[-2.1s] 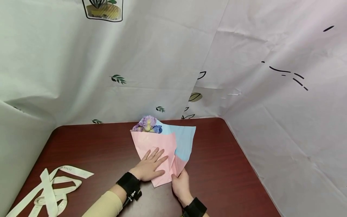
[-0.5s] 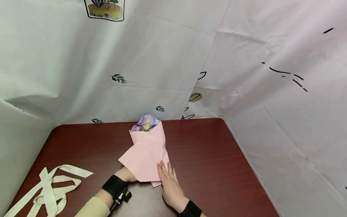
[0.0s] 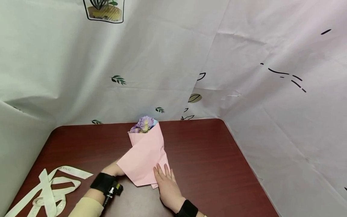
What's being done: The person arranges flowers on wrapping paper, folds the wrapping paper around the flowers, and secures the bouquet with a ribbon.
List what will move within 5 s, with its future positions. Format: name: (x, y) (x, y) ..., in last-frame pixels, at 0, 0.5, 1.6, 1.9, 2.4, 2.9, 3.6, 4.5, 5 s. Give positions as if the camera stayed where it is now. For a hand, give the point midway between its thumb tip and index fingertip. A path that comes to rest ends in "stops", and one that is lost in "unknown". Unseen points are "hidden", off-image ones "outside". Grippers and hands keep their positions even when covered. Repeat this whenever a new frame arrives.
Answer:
bouquet of purple flowers in pink wrapping paper: (148, 152) (148, 151) (148, 151) (149, 152) (149, 152) (156, 152) (153, 152) stops
right hand: (160, 180) (158, 178) (159, 180) (160, 184) (162, 182) (162, 189) (169, 177) (171, 144) (169, 136)

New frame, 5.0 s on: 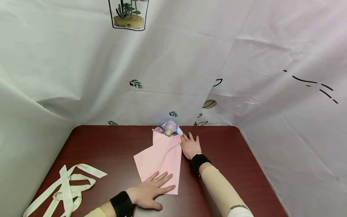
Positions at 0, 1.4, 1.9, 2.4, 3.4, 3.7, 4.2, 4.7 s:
left hand: (170, 200) (170, 199) (170, 199) (170, 198) (155, 203) stops
right hand: (181, 141) (179, 147) (180, 150) (170, 203) (171, 202) (180, 173) (169, 172) (172, 175)

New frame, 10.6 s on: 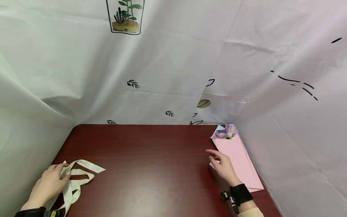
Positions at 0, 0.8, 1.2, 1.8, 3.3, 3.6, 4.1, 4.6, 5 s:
cream ribbon: (68, 186) (67, 182) (71, 182) (100, 183) (145, 168) (144, 170) (143, 155) (142, 160) (141, 167)
left hand: (65, 173) (56, 176) (103, 156) (138, 168) (104, 175) (89, 176) (80, 161) (91, 162) (86, 173)
right hand: (210, 155) (198, 160) (170, 158) (166, 159) (186, 168) (201, 168) (211, 158) (200, 161) (201, 168)

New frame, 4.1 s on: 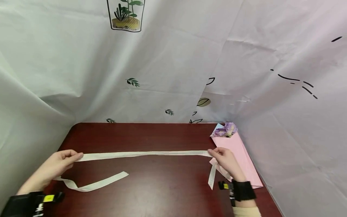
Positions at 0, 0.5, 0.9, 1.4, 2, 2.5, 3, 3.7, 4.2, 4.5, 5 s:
bouquet of purple flowers in pink wrapping paper: (234, 156) (234, 156) (234, 156) (234, 156) (234, 156) (233, 156) (233, 157) (241, 151) (245, 145) (236, 140) (209, 142)
cream ribbon: (144, 154) (142, 159) (141, 166) (141, 171) stops
left hand: (80, 160) (90, 161) (85, 172) (87, 175) (83, 159) (85, 155) (84, 156) (90, 156) (95, 157) (98, 155) (128, 147)
right hand: (211, 157) (200, 160) (201, 167) (203, 168) (255, 159) (254, 168) (254, 171) (257, 164) (262, 157) (249, 158) (207, 160)

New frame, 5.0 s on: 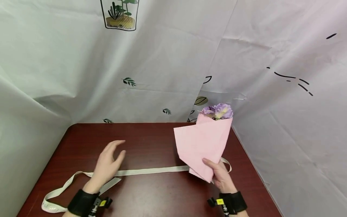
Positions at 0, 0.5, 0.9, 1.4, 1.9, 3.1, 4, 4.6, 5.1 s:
bouquet of purple flowers in pink wrapping paper: (207, 141) (189, 140) (186, 140) (189, 139) (190, 139) (194, 138) (185, 140) (177, 143) (171, 145)
left hand: (125, 147) (179, 153) (181, 144) (173, 137) (171, 141) (168, 148) (167, 157) (163, 147) (161, 152)
right hand: (205, 159) (179, 158) (174, 158) (172, 159) (173, 159) (176, 157) (174, 160) (170, 165) (168, 166)

